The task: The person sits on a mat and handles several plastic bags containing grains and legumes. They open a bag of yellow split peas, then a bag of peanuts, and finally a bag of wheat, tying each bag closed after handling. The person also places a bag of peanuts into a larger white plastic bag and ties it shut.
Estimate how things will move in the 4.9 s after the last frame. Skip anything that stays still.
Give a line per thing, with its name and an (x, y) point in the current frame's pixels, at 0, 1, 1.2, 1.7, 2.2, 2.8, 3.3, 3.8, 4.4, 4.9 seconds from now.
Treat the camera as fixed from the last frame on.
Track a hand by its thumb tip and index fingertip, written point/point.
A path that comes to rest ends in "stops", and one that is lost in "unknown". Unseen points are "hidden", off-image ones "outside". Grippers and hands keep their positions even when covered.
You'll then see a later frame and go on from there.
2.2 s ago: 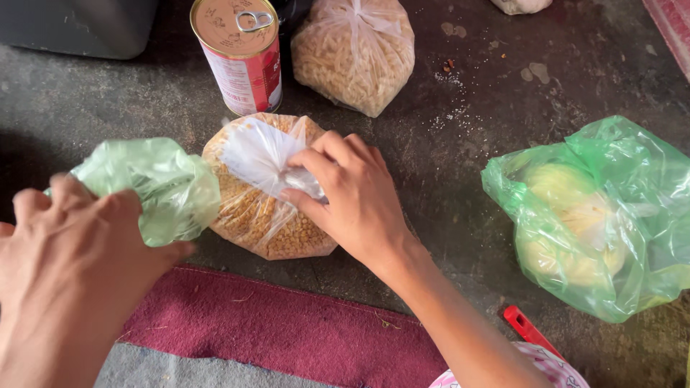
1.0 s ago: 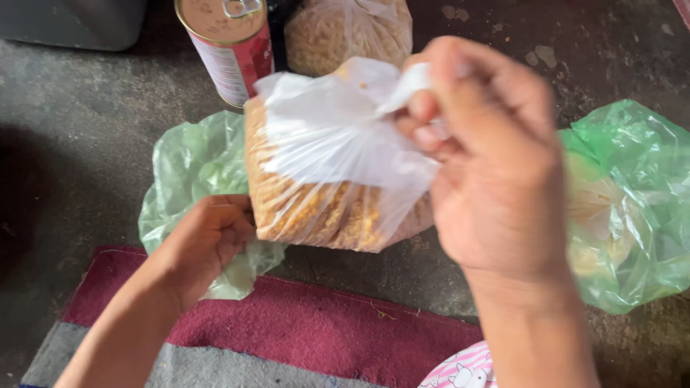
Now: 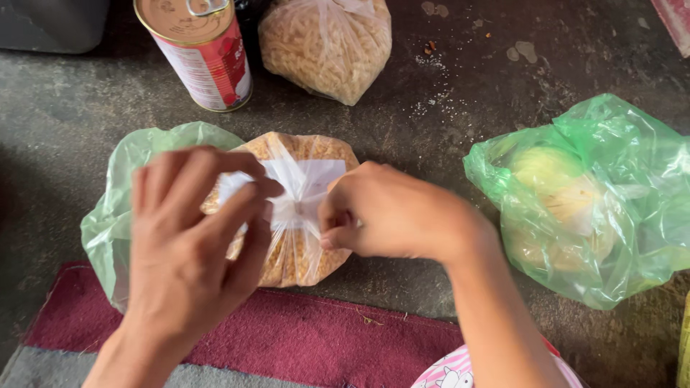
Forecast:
left hand: (265, 207)/(266, 191) (234, 181)/(233, 180) (249, 177)/(237, 181) (296, 223)/(289, 208) (284, 217)/(272, 204) (275, 212)/(272, 204) (284, 225)/(272, 208) (285, 218)/(274, 193) (263, 224)/(256, 195) (263, 211)/(242, 202)
right hand: (326, 245)/(332, 241) (289, 216)/(281, 181) (287, 214)/(289, 189) (305, 221)/(314, 201) (279, 224)/(291, 199) (295, 211)/(295, 197) (294, 215)/(296, 193) (299, 209)/(303, 192) (279, 221)/(277, 201) (284, 204)/(301, 210)

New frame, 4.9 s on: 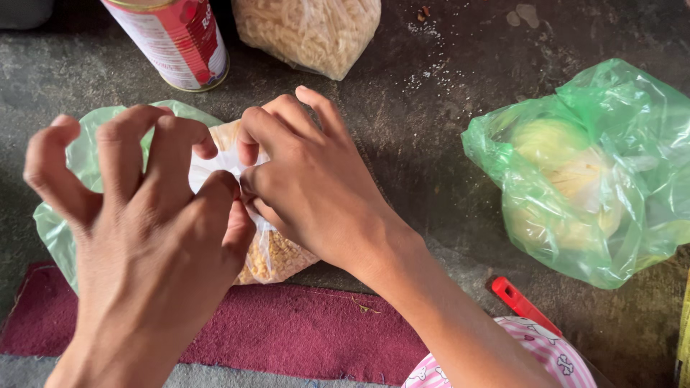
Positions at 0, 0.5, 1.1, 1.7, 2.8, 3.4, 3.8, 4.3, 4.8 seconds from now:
left hand: (236, 208)/(209, 199) (239, 203)/(226, 182) (242, 213)/(212, 194) (197, 178)/(170, 157) (221, 187)/(196, 185) (225, 194)/(205, 174) (170, 193)/(193, 180) (210, 198)/(184, 157) (223, 200)/(184, 148)
right hand: (260, 199)/(280, 205) (253, 206)/(250, 190) (267, 189)/(276, 201) (244, 200)/(251, 180) (248, 202)/(248, 185) (265, 195)/(252, 191) (242, 197)/(247, 183) (247, 195)/(262, 182) (249, 193)/(259, 183)

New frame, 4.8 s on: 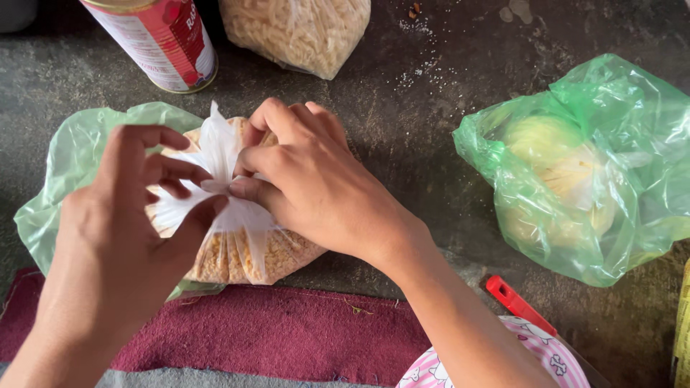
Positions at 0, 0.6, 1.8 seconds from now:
clear bag of yellow split peas: (235, 203) (235, 205) (240, 218)
left hand: (212, 200)/(170, 147) (178, 204)/(178, 161) (200, 215)/(129, 81)
right hand: (238, 192)/(249, 182) (240, 180)/(247, 177) (225, 210)/(241, 184)

